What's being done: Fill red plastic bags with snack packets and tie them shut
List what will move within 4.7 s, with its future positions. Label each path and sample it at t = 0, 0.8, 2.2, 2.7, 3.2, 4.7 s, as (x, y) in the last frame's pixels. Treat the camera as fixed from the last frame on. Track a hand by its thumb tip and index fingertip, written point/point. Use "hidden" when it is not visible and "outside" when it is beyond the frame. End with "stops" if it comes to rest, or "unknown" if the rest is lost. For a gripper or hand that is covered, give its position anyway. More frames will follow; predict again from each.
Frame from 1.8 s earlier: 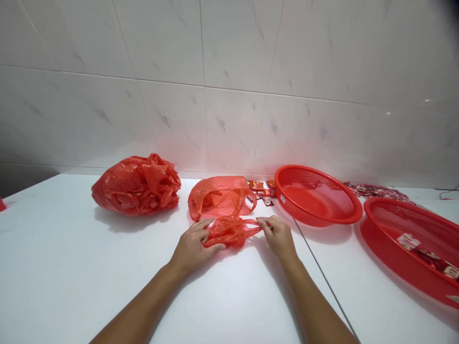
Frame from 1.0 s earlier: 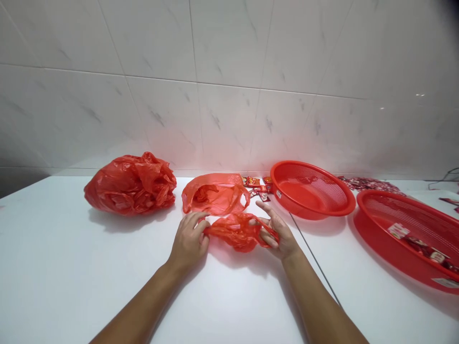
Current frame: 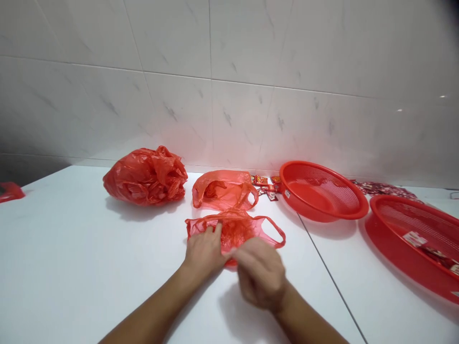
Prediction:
red plastic bag: (235, 234) (245, 250) (260, 261) (256, 269) (256, 274) (232, 244)
large red plastic colander: (421, 244) (421, 244) (421, 244) (413, 219) (407, 197) (244, 173)
left hand: (225, 248)/(220, 224) (237, 253)/(246, 248) (236, 261)/(247, 250) (226, 235)/(221, 223) (224, 238)/(227, 237) (205, 214)/(204, 219)
right hand: (242, 251)/(231, 243) (253, 276)/(248, 226) unknown

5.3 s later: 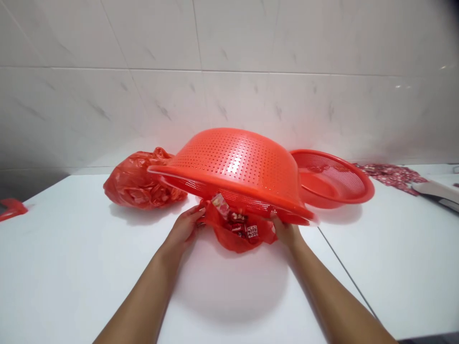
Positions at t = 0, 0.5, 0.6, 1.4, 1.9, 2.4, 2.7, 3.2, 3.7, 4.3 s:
red plastic bag: (239, 229) (235, 226) (240, 224) (242, 224) (240, 223) (228, 220) (240, 207) (243, 197) (263, 234) (255, 226)
large red plastic colander: (233, 174) (348, 127) (368, 122) outside (427, 229) stops
left hand: (208, 211)/(210, 205) (200, 203)/(198, 205) (202, 204)/(201, 204) (208, 209)/(208, 206) (202, 211)/(202, 203) (190, 214)/(187, 199) (187, 184)/(179, 161) (213, 160)/(204, 144) (264, 192)/(265, 186) (249, 193)/(241, 199)
right hand: (269, 213)/(269, 206) (300, 199)/(298, 195) (313, 199)/(309, 194) (451, 270)/(430, 260) (284, 210)/(293, 206) (268, 175)/(265, 183) (281, 168)/(272, 148) (272, 164)/(266, 148) (232, 214)/(242, 221) (246, 187)/(245, 214)

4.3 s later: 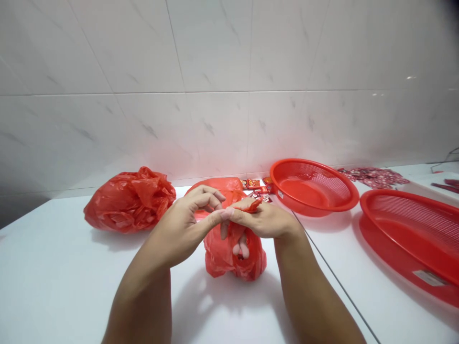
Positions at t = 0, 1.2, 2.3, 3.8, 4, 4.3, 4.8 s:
red plastic bag: (234, 252) (226, 241) (212, 211) (192, 298) hidden hidden hidden
translucent red bag holding spare bags: (219, 185) (219, 185) (219, 185) (219, 185) (211, 201) (213, 201) (216, 200)
left hand: (228, 216)/(221, 223) (221, 199)/(228, 187) (183, 190)/(183, 191) (199, 256)/(208, 270) unknown
right hand: (222, 211)/(226, 238) (239, 204)/(232, 197) (247, 195)/(256, 210) unknown

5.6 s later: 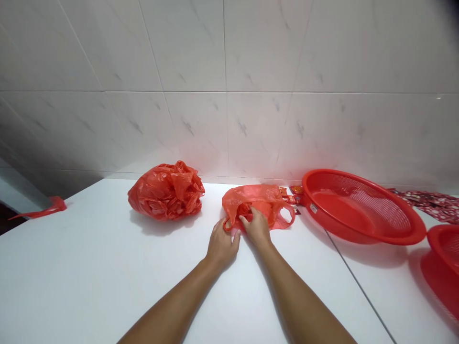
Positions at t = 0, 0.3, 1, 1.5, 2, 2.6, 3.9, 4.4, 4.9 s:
red plastic bag: (245, 211) (242, 218) (247, 232) (240, 227) (231, 215) (250, 239) (256, 240) (260, 255) (258, 263)
translucent red bag holding spare bags: (256, 204) (250, 203) (234, 201) stops
left hand: (237, 230)/(238, 215) (230, 231)/(228, 214) (234, 232)/(241, 236) (241, 231)/(238, 229) (212, 214)/(210, 217) (248, 263)/(251, 243) (255, 257)/(239, 255) (240, 262)/(242, 247) (239, 273)/(242, 261)
right hand: (241, 215)/(244, 210) (254, 220)/(250, 217) (255, 217)/(254, 215) (254, 211)/(256, 204) (255, 210)/(255, 212) (265, 232)/(256, 226) (270, 266)/(262, 262) unknown

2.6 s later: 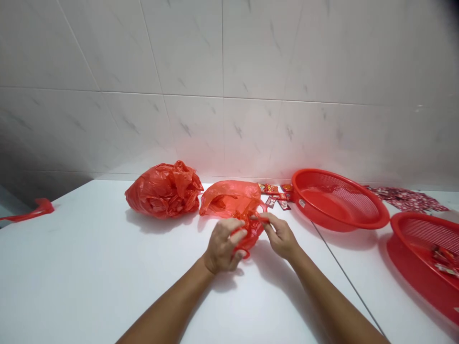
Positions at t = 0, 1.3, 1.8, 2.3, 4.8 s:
red plastic bag: (248, 229) (253, 231) (256, 246) (255, 253) (256, 263)
left hand: (247, 250)/(249, 233) (252, 248)/(237, 247) (238, 253)/(239, 241) (238, 262)/(240, 251) (229, 262)/(231, 249)
right hand: (261, 222)/(253, 218) (267, 250)/(259, 247) unknown

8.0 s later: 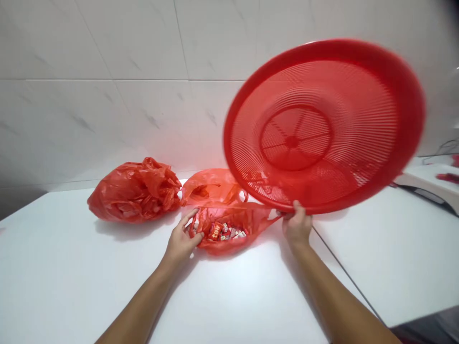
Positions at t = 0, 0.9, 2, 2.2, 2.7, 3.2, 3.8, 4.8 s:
red plastic bag: (226, 229) (274, 239) (266, 243) (249, 226) (224, 221) (230, 215) (231, 215) (232, 229)
large red plastic colander: (323, 129) outside (390, 217) stops
left hand: (206, 232)/(200, 209) (235, 250)/(240, 234) (218, 229)/(223, 225) (200, 203)/(209, 189) (170, 182)/(170, 174) (187, 182)/(186, 174) (202, 182)/(201, 178) (234, 212)/(222, 170)
right hand: (296, 201)/(292, 201) (385, 222)/(376, 223) (311, 226)/(308, 213) (293, 194)/(288, 181) (271, 183)/(269, 169) (268, 168)/(273, 155) (251, 166)/(245, 165) (221, 192)/(223, 206)

